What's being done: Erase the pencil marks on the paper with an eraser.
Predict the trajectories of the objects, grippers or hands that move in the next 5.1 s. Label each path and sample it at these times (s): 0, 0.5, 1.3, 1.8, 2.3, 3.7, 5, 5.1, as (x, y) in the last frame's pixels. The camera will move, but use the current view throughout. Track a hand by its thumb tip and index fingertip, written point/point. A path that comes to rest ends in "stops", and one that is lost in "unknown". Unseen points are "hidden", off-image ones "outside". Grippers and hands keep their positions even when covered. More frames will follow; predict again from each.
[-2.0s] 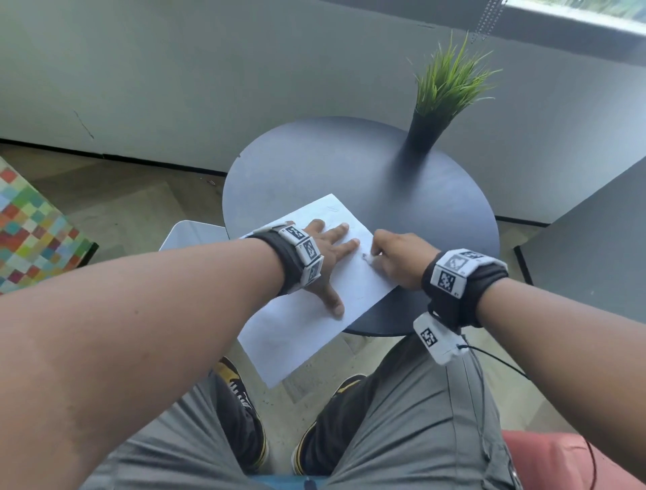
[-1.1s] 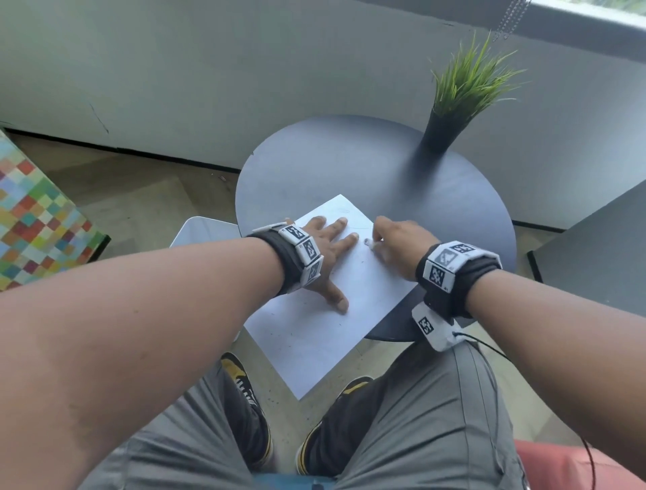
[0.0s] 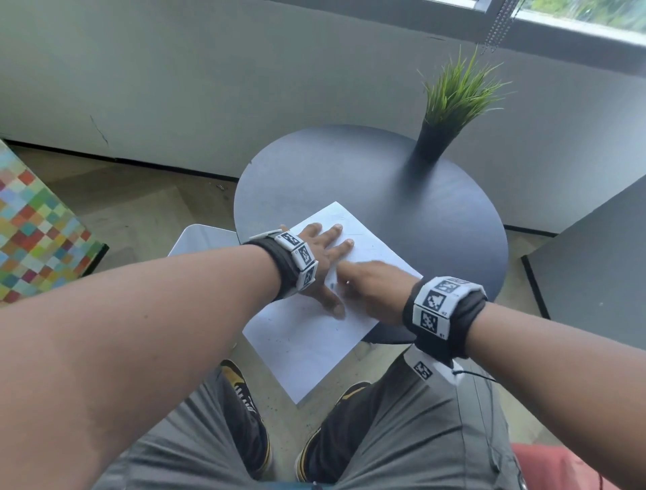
white sheet of paper: (319, 294) (318, 294) (323, 265) (314, 245) (320, 229) (316, 233) (315, 246) (316, 247)
small white eraser: (334, 283) (357, 247) (378, 274) (366, 262) (358, 256) (373, 252) (348, 278) (364, 262)
left hand: (344, 315)/(349, 239) (346, 311)/(341, 232) (317, 291)/(341, 236) (353, 304)/(343, 240) (347, 303)/(343, 230) (341, 309)/(341, 233) stops
right hand: (357, 292)/(349, 280) (360, 246)/(368, 243) (376, 270)/(388, 268) (363, 261)/(374, 258) (355, 255)/(365, 252) (372, 251)/(382, 253) (354, 275)/(361, 271) (364, 261)/(376, 259)

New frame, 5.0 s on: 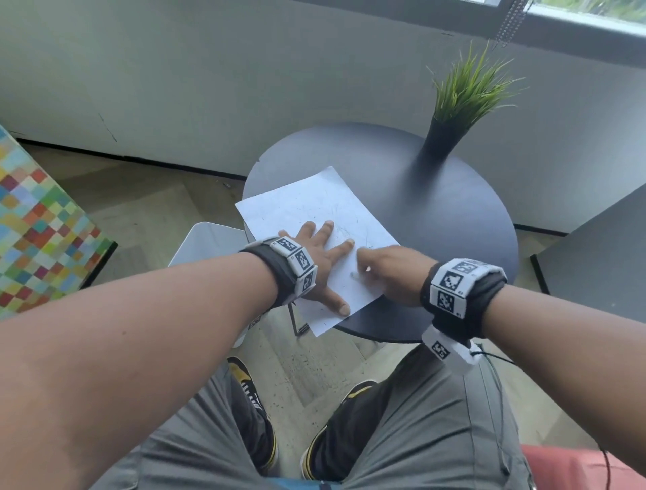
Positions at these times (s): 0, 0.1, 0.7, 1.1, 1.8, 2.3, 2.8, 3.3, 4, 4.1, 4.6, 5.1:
white sheet of paper: (323, 245) (324, 246) (324, 243) (323, 245) (322, 244) (323, 245) (325, 245) (323, 247) (339, 255) stops
small white eraser: (356, 277) (372, 261) (365, 285) (376, 275) (383, 268) (348, 289) (337, 290) (382, 257) (357, 242) (356, 238) (345, 245) (352, 249)
left hand: (350, 311)/(351, 237) (351, 311)/(354, 239) (354, 319)/(376, 246) (355, 317)/(377, 240) (356, 315)/(378, 237) (363, 316)/(377, 242) (353, 311)/(339, 235) (348, 314)/(340, 236) (340, 302)/(340, 230) stops
right hand: (363, 274)/(370, 269) (372, 260)/(385, 257) (376, 284)/(374, 281) (382, 271)/(382, 270) (387, 268)/(391, 265) (360, 294)/(352, 286) (348, 293)/(352, 286) (379, 253)/(391, 254) (355, 239)/(363, 237) (353, 234)/(361, 230) (349, 242)/(351, 237) (348, 245)/(351, 241)

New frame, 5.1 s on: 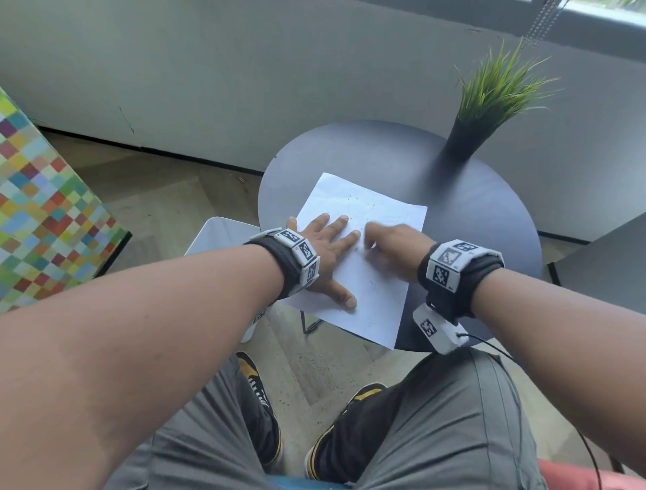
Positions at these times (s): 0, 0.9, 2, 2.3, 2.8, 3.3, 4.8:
small white eraser: (368, 252) (371, 254) (365, 282) (369, 273) (369, 259) (372, 273) (393, 272)
left hand: (357, 307)/(356, 229) (361, 311)/(365, 230) (360, 315)/(369, 235) (361, 316)/(370, 235) (359, 316)/(371, 235) (358, 316)/(377, 241) (368, 313)/(383, 235)
right hand: (365, 248)/(368, 243) (371, 254)/(377, 251) (380, 285)/(375, 277) (376, 274)/(379, 270) (381, 266)/(375, 260) (385, 273)/(380, 267) (396, 271)/(401, 268)

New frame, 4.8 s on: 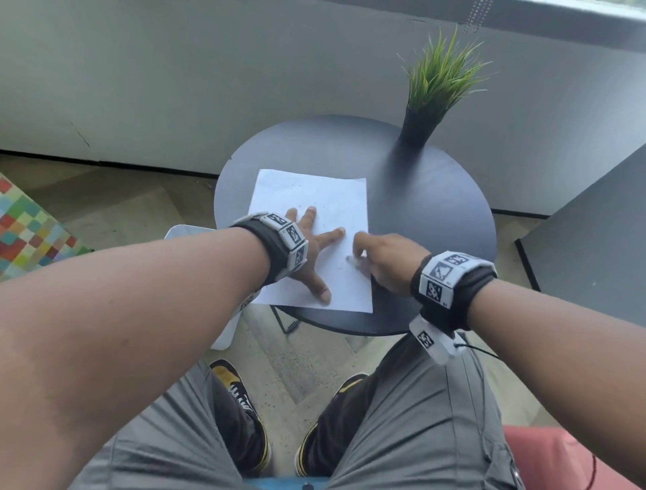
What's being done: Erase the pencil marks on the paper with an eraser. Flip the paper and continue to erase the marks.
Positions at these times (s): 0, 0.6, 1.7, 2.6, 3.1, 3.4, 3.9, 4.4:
white sheet of paper: (311, 239) (309, 238) (340, 276) (325, 172) (342, 338) (338, 331) (334, 297) (342, 192)
small white eraser: (353, 261) (347, 295) (436, 266) hidden hidden hidden hidden (410, 216)
left hand: (331, 304)/(342, 226) (337, 307)/(341, 224) (331, 246)/(326, 223) (309, 146)/(284, 134) (305, 250)/(291, 223) (315, 258)/(297, 234) (294, 248)/(296, 243) (287, 163)/(280, 155)
right hand: (355, 260)/(360, 257) (352, 290)/(355, 287) (439, 265)/(444, 261) (393, 179)/(398, 177) (355, 251)/(361, 243) (339, 238)/(342, 228) (368, 212)/(371, 202) (392, 178)/(408, 172)

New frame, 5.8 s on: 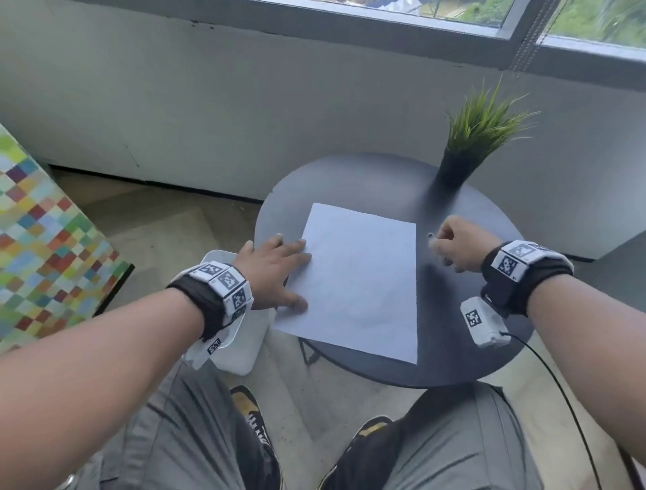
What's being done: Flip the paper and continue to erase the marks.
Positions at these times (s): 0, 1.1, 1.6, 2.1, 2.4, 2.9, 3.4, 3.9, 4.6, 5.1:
white sheet of paper: (355, 280) (386, 288) stops
small white eraser: (432, 238) (345, 279) (352, 268) hidden hidden hidden hidden hidden hidden (360, 287)
left hand: (308, 304)/(311, 255) (337, 327)/(340, 253) (332, 331)/(340, 255) (328, 336)/(341, 254) (328, 336)/(341, 254) (326, 339)/(349, 261) (327, 344)/(346, 259) (325, 346)/(345, 259) (326, 347)/(346, 258) (337, 339)/(347, 259)
right hand: (428, 240)/(440, 248) (353, 277)/(344, 276) (354, 268)/(352, 269) (339, 300)/(339, 301) (338, 314)/(339, 313) (354, 275)/(353, 279) (349, 295)/(350, 297) (344, 341)/(341, 341) (347, 323)/(338, 323) (365, 288)/(364, 289)

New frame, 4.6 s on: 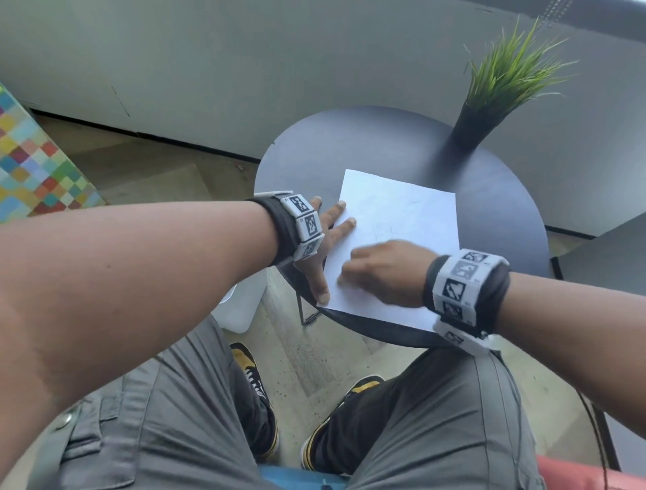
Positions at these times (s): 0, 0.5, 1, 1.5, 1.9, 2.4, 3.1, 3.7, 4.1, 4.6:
white sheet of paper: (395, 249) (394, 248) (396, 249) (396, 249) (395, 251) (394, 254) (394, 259) (393, 258) (394, 260) (390, 266)
small white eraser: hidden (365, 245) (370, 246) (376, 247) (380, 247) (397, 238) hidden hidden hidden (383, 254)
left hand: (327, 304)/(352, 216) (339, 297)/(353, 218) (341, 303)/(358, 220) (340, 304)/(358, 219) (340, 304)/(359, 219) (335, 303)/(360, 221) (342, 309)/(360, 224) (342, 310)/(369, 229) (341, 310)/(370, 229) (325, 298)/(367, 228)
right hand: (352, 280)/(342, 280) (371, 246)/(369, 248) (370, 273)/(370, 273) (370, 268)/(365, 265) (392, 252)/(385, 249) (401, 241)/(401, 244) (370, 272)/(361, 265) (363, 303)/(353, 298) (376, 269)/(367, 264) (391, 256)/(387, 254)

